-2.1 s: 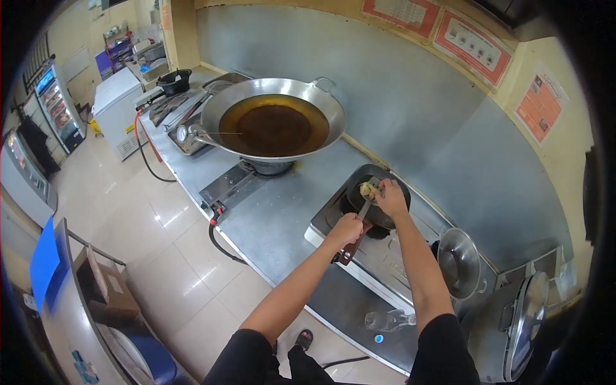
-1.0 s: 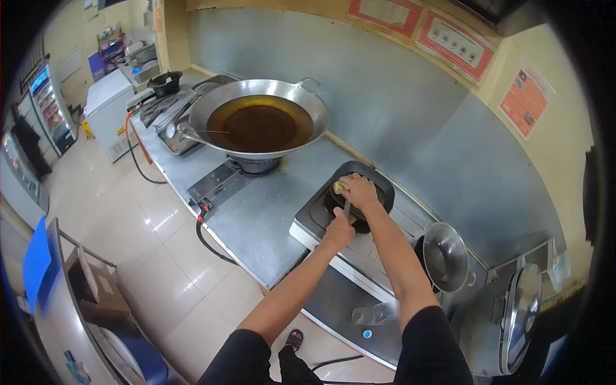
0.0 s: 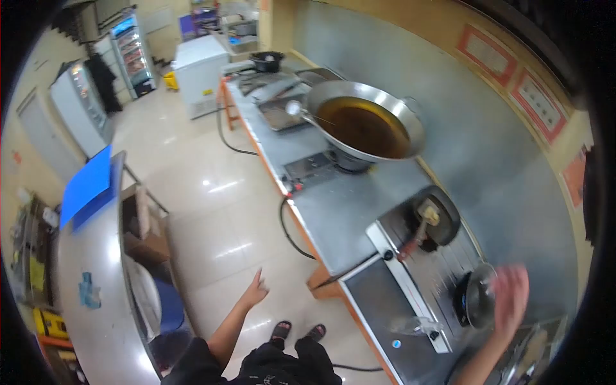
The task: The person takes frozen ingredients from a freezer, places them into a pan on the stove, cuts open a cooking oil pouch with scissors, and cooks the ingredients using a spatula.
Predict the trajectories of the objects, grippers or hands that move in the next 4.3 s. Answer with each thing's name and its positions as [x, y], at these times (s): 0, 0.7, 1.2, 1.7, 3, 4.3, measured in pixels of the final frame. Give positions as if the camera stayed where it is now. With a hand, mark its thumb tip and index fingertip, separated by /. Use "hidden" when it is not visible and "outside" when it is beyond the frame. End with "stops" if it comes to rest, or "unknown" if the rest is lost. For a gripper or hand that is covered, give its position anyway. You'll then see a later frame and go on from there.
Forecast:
left hand: [266, 290]/[258, 268] [212, 312]/[211, 324] [155, 256]/[157, 254] [127, 176]/[128, 179] [150, 67]/[149, 68] [204, 36]/[205, 37]
right hand: [515, 290]/[513, 267] [287, 338]/[284, 329] [216, 251]/[214, 253] [217, 205]/[219, 208] [202, 63]/[201, 66] [247, 29]/[247, 30]

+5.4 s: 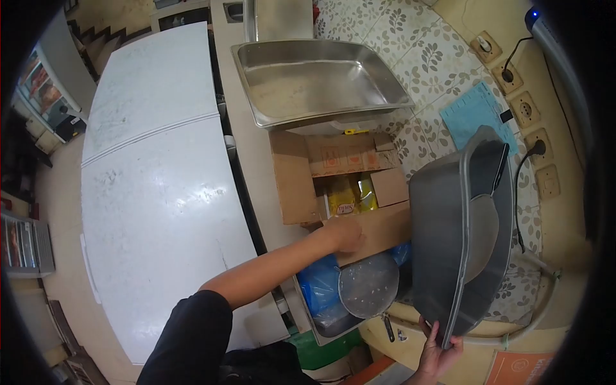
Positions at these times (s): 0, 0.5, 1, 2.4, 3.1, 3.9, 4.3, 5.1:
gray plastic tub with strainer: [462, 236] [445, 226] [443, 223] [437, 234] [435, 233] [399, 198] [390, 183] [390, 183]
brown cardboard box with orange print: [342, 197] [330, 184] [332, 190] [327, 188] [335, 179] [314, 185] stops
yellow and white cooking oil pouch: [341, 198] [347, 196] [352, 194] [350, 199] [382, 167] [219, 288] [226, 347] outside
left hand: [365, 235]/[352, 237] [343, 191]/[337, 192] [349, 198]/[354, 204] [349, 199]/[343, 205] [384, 159]/[385, 167] [172, 304]/[201, 302] [189, 362]/[216, 350] outside
right hand: [452, 337]/[453, 315] [442, 327]/[445, 309] [436, 321]/[437, 307] [428, 334]/[428, 318] [431, 338]/[426, 318] [414, 284]/[410, 279] [345, 352]/[388, 309] outside

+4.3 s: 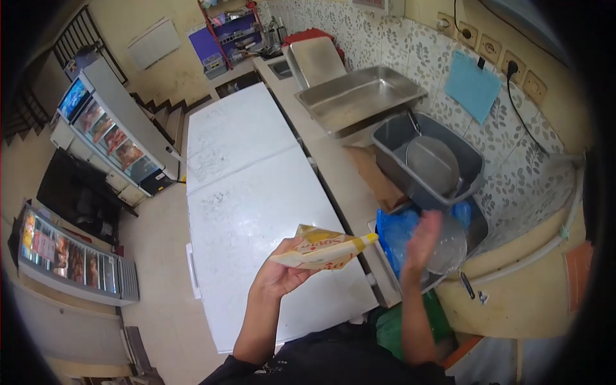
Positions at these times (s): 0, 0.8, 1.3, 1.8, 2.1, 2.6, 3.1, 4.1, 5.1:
yellow and white cooking oil pouch: [322, 250] outside hidden hidden hidden hidden hidden hidden hidden
left hand: [298, 234]/[316, 236] outside/[311, 370] unknown
right hand: [407, 237]/[434, 211] outside unknown

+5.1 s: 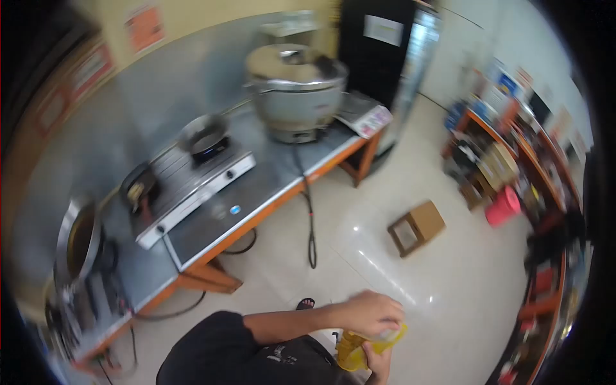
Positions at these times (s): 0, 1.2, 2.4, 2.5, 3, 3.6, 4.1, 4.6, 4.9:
yellow and white cooking oil pouch: [366, 345] [234, 286] [178, 229] [174, 232] [156, 251] hidden hidden hidden hidden
left hand: [395, 329]/[394, 323] [223, 282]/[224, 278] [155, 305]/[155, 305] [159, 305]/[166, 311] [169, 348]/[174, 345] outside outside [444, 322]/[441, 326] [504, 311]/[499, 315]
right hand: [362, 345]/[374, 329] [234, 286]/[234, 283] [182, 217]/[183, 216] [174, 215]/[174, 212] [158, 251]/[155, 241] outside outside [432, 383]/[432, 379] [476, 360]/[476, 357]

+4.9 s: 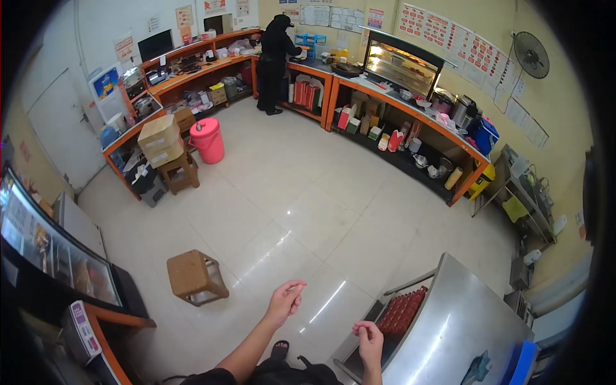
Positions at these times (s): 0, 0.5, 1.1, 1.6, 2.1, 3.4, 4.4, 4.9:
silver scissors: hidden hidden hidden [427, 100] [426, 106] [367, 136] outside outside
left hand: [299, 285]/[305, 287] [275, 298]/[272, 302] [309, 203]/[308, 207] [341, 138]/[340, 142] [375, 156]/[373, 167] [357, 158]/[352, 166] [358, 378]/[354, 382] outside
right hand: [362, 326]/[356, 325] [403, 211]/[396, 216] [394, 129]/[391, 129] [414, 120]/[415, 119] [426, 117]/[426, 115] [365, 155]/[364, 155] [315, 377]/outside outside

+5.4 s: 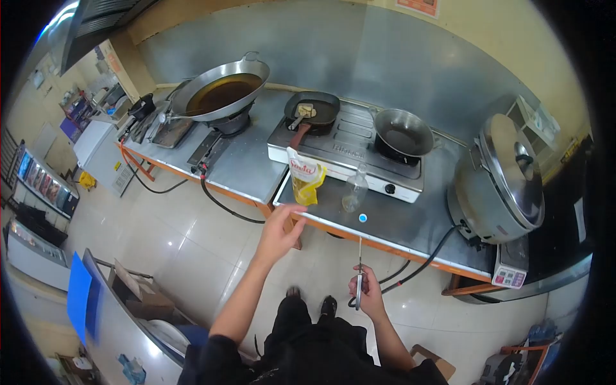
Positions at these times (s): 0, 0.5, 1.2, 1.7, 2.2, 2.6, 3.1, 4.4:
silver scissors: [359, 276] [325, 207] [314, 194] [322, 181] [319, 179] [315, 176] [310, 172] [310, 165]
left hand: [304, 223]/[304, 212] [322, 167]/[321, 167] [324, 169]/[321, 171] [321, 166]/[322, 169] [321, 167]/[321, 168] [318, 165]/[320, 167] stops
right hand: [349, 286]/[355, 269] [333, 237]/[341, 224] [328, 218]/[336, 207] [328, 218]/[339, 205] [329, 212]/[338, 198] [324, 210]/[335, 198] [319, 198]/[331, 190] [316, 191]/[327, 185]

